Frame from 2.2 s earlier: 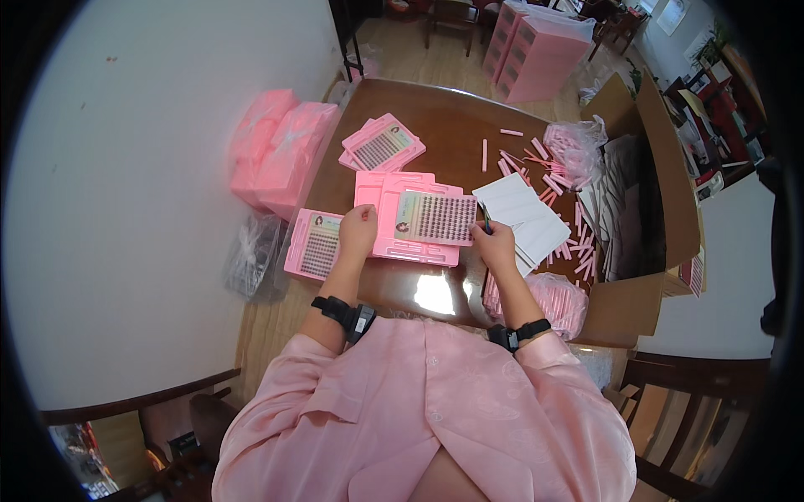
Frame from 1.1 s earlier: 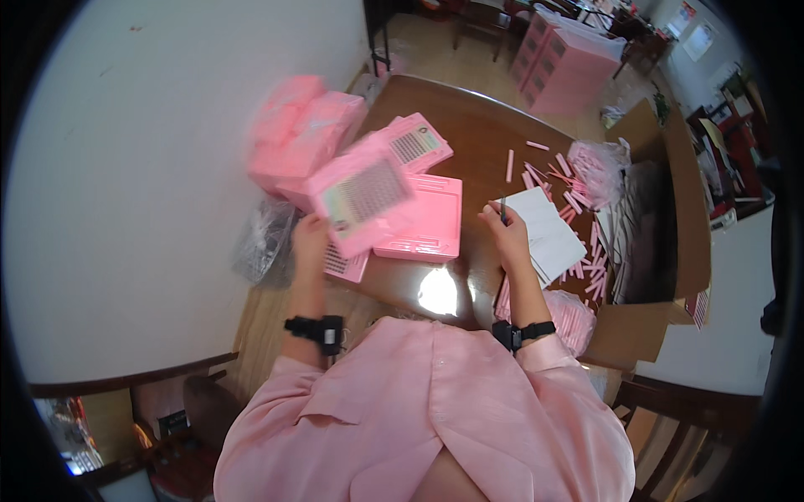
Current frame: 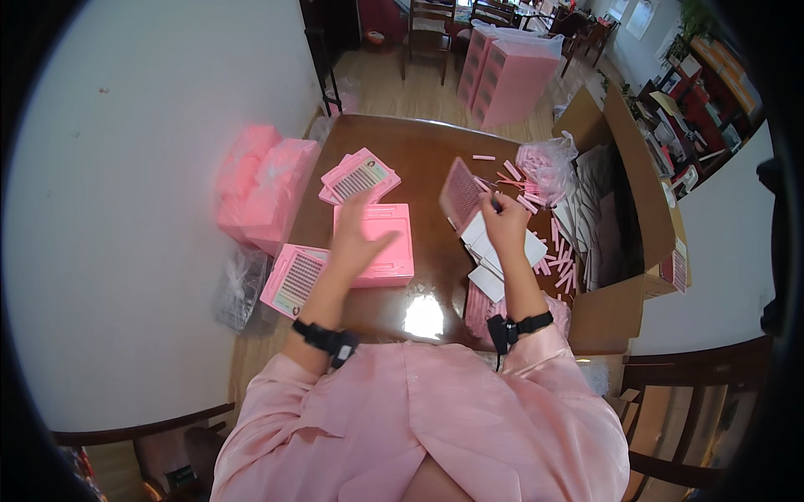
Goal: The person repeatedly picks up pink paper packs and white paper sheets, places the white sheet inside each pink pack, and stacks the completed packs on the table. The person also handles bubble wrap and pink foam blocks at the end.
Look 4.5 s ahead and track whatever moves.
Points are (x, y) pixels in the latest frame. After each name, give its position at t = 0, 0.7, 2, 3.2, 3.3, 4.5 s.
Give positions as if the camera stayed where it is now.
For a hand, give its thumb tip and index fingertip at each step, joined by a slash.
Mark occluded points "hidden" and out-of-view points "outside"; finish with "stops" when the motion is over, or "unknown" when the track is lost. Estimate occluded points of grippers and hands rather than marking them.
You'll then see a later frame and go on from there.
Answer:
metal tweezers: (492, 200) (416, 214) (455, 347) (490, 354) (490, 356) (457, 373)
eyelash card: (461, 196) (407, 256) (405, 241) (433, 385) (433, 388) (448, 379)
left hand: (392, 233)/(367, 189) (381, 219)/(409, 204) (385, 199)/(426, 187) (417, 343)/(471, 320) (414, 347)/(470, 323) (440, 345)/(472, 326)
right hand: (482, 199)/(486, 199) (425, 219)/(425, 223) (455, 344)/(462, 344) (493, 364)/(489, 362) (493, 368)/(490, 365) (457, 389)/(454, 389)

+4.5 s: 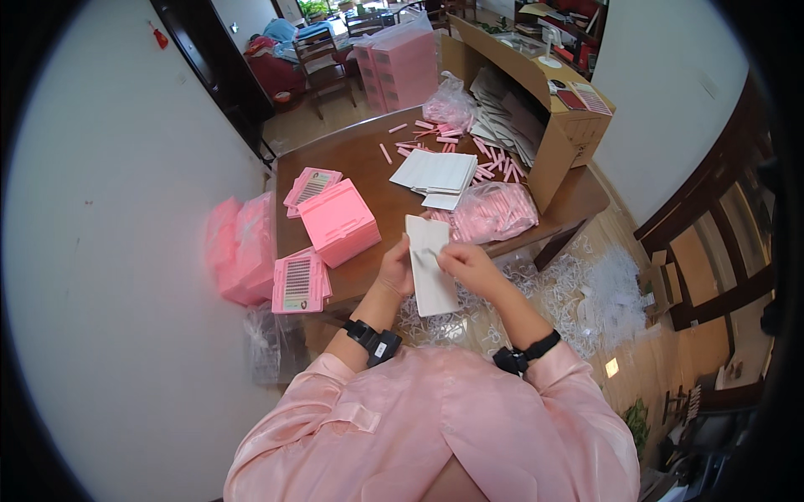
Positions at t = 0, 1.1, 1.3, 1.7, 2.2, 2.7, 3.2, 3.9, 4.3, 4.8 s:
metal tweezers: (433, 254) (372, 217) (375, 188) (367, 188) (368, 197) (488, 182) (480, 172) (452, 219) (474, 311) (483, 220)
pink plastic tray: (335, 215) (335, 215) (335, 215) (345, 220) (345, 219) (301, 188) (308, 191) stops
eyelash card: (431, 265) (341, 235) (354, 216) (355, 222) (351, 224) (302, 190) (309, 191) stops
eyelash card: hidden hidden hidden hidden hidden (465, 179) (454, 160) (422, 240) (419, 245) (443, 262)
left hand: (401, 231)/(424, 213) (303, 220)/(316, 223) (309, 227)/(301, 241) (322, 236)/(318, 230) (318, 231)/(310, 220) (289, 207)/(284, 209) (319, 185)/(316, 182) (387, 199)/(431, 188) (382, 212)/(420, 195) (399, 222)/(453, 202)
right hand: (440, 265)/(443, 273) (362, 218)/(363, 213) (367, 190)/(372, 189) (363, 193)/(369, 194) (368, 199)/(374, 195) (475, 188)/(486, 194) (463, 176)/(468, 180) (457, 221)/(461, 229) (480, 319)/(488, 318) (490, 227)/(495, 234)

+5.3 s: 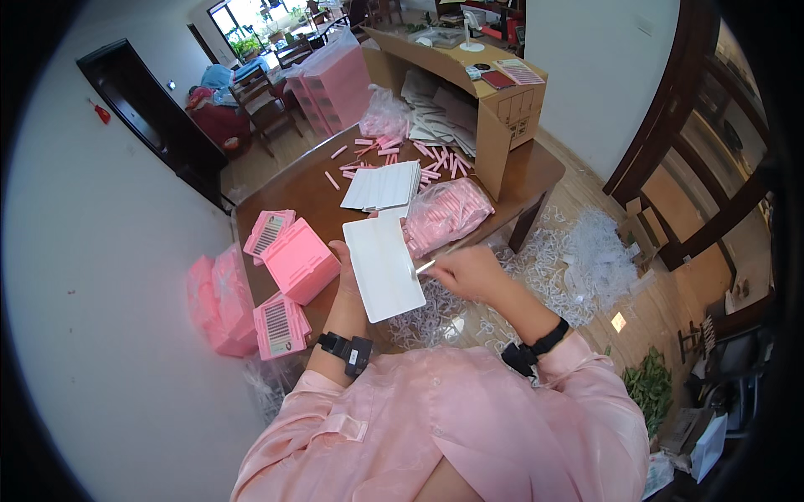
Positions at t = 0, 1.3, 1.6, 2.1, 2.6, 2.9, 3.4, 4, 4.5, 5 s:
metal tweezers: (425, 272) (453, 276) (391, 256) (328, 200) (264, 246) (276, 258) (284, 261) (384, 199) (323, 223) (332, 240)
pink plastic tray: (298, 257) (298, 257) (298, 257) (308, 258) (316, 259) (318, 259) (309, 259) (278, 230) (280, 228) (265, 227)
eyelash card: (384, 266) (363, 236) (346, 271) (309, 222) (284, 249) (297, 255) (308, 260) (278, 230) (280, 227) (263, 226)
pink plastic tray: hidden hidden hidden hidden hidden hidden hidden (287, 241) (290, 233) (303, 229)
pink plastic tray: hidden hidden hidden hidden hidden hidden hidden (287, 249) (292, 246) (291, 228)
left hand: (328, 242)/(378, 211) (383, 262)/(337, 209) (379, 285)/(347, 228) (288, 278)/(280, 279) (291, 274)/(290, 274) (293, 275)/(293, 275) (292, 277)/(291, 277) (263, 257)/(265, 250) (265, 252)/(270, 248) (252, 248)/(255, 246)
right hand: (440, 275)/(447, 275) (448, 287)/(457, 279) (380, 264)/(383, 268) (324, 203)/(323, 200) (266, 233)/(267, 237) (276, 246)/(278, 248) (289, 251)/(277, 250) (376, 205)/(384, 200) (311, 227)/(319, 219) (328, 230)/(333, 232)

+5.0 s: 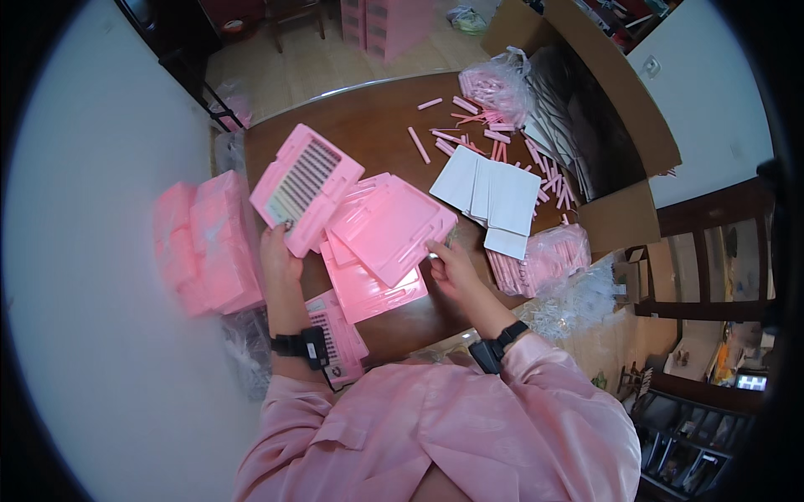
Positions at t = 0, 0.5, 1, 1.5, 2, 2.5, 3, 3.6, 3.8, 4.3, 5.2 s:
metal tweezers: (433, 256) (520, 274) (516, 203) (563, 222) (538, 220) (506, 283) (488, 318) (459, 368) (442, 390) (458, 380) (416, 382)
pink plastic tray: (305, 187) (301, 200) (293, 201) stops
eyelash card: (303, 186) (301, 202) (293, 201) stops
pink plastic tray: (393, 230) (440, 236) stops
eyelash card: hidden (511, 199) (511, 196) (525, 232) (500, 274) (475, 310) (407, 351) (415, 394) (408, 390) (407, 392) (398, 374)
left hand: (284, 222)/(286, 215) (278, 227)/(284, 230) (428, 243)/(401, 219) (540, 270)/(536, 195) (502, 284)/(510, 215) (450, 311)/(491, 253) (340, 383)/(409, 307) (336, 448)/(417, 369) (322, 443)/(398, 365) (317, 437)/(405, 374) (317, 408)/(387, 347)
right hand: (431, 242)/(433, 242) (517, 277)/(526, 273) (529, 216)/(528, 210) (552, 237)/(547, 239) (546, 230)/(543, 223) (512, 291)/(506, 285) (505, 351)/(506, 341) (464, 376)/(476, 369) (459, 396)/(468, 387) (456, 386)/(470, 377) (432, 395)/(436, 381)

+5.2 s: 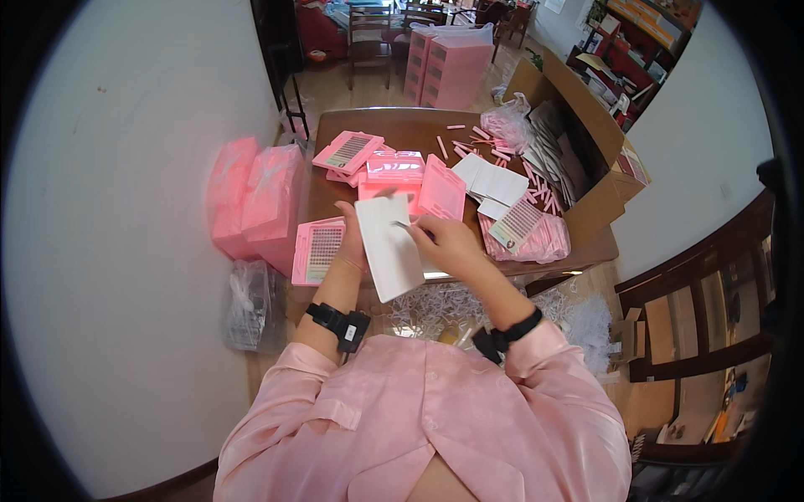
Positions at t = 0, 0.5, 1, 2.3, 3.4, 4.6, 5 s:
metal tweezers: (406, 226) (402, 262) (476, 261) (499, 201) (536, 245) (527, 259) (508, 189)
pink plastic tray: (441, 190) (441, 190) (441, 190) (456, 202) (417, 123) stops
eyelash card: (391, 246) (389, 245) (382, 230) (450, 208) (417, 123) stops
eyelash card: (515, 225) (515, 225) (515, 225) (515, 225) (512, 232) (480, 200) (483, 209)
left hand: (331, 199)/(393, 187) (336, 204)/(381, 192) (332, 191)/(362, 200) (440, 189)/(439, 186) (441, 168)/(434, 166) (472, 172)/(478, 163) (466, 175)/(484, 159)
right hand: (416, 238)/(421, 241) (407, 266)/(412, 271) (468, 271)/(474, 260) (496, 203)/(496, 206) (529, 240)/(531, 251) (521, 249)/(521, 252) (510, 187)/(511, 199)

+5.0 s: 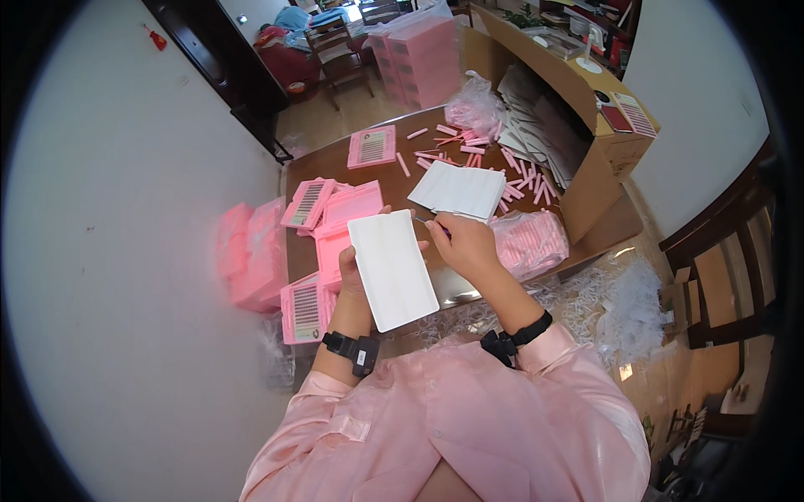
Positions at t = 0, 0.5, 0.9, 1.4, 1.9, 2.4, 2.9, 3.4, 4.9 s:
metal tweezers: (433, 226) (452, 335) (341, 291) (356, 321) (465, 300) (442, 280) (418, 259) (420, 248) (423, 222)
eyelash card: (393, 269) (334, 288) (371, 316) (368, 315) (336, 277) (363, 285) (379, 272) (401, 241) (393, 239)
pink plastic tray: (333, 254) (333, 254) (333, 254) (333, 254) (333, 254) (333, 254) (333, 254) (352, 253) (371, 234)
left hand: (351, 245)/(389, 203) (281, 283)/(311, 241) (317, 306)/(353, 273) (317, 307)/(344, 272) (303, 270)/(316, 263) (335, 262)/(332, 272) (343, 252)/(359, 259) (333, 256)/(320, 258) (352, 248)/(354, 234)
right hand: (433, 224)/(443, 235) (444, 336)/(458, 330) (348, 297)/(358, 298) (353, 324)/(364, 326) (460, 315)/(470, 301) (470, 307)/(472, 299) (405, 263)/(408, 255) (417, 252)/(418, 239) (418, 229)/(426, 221)

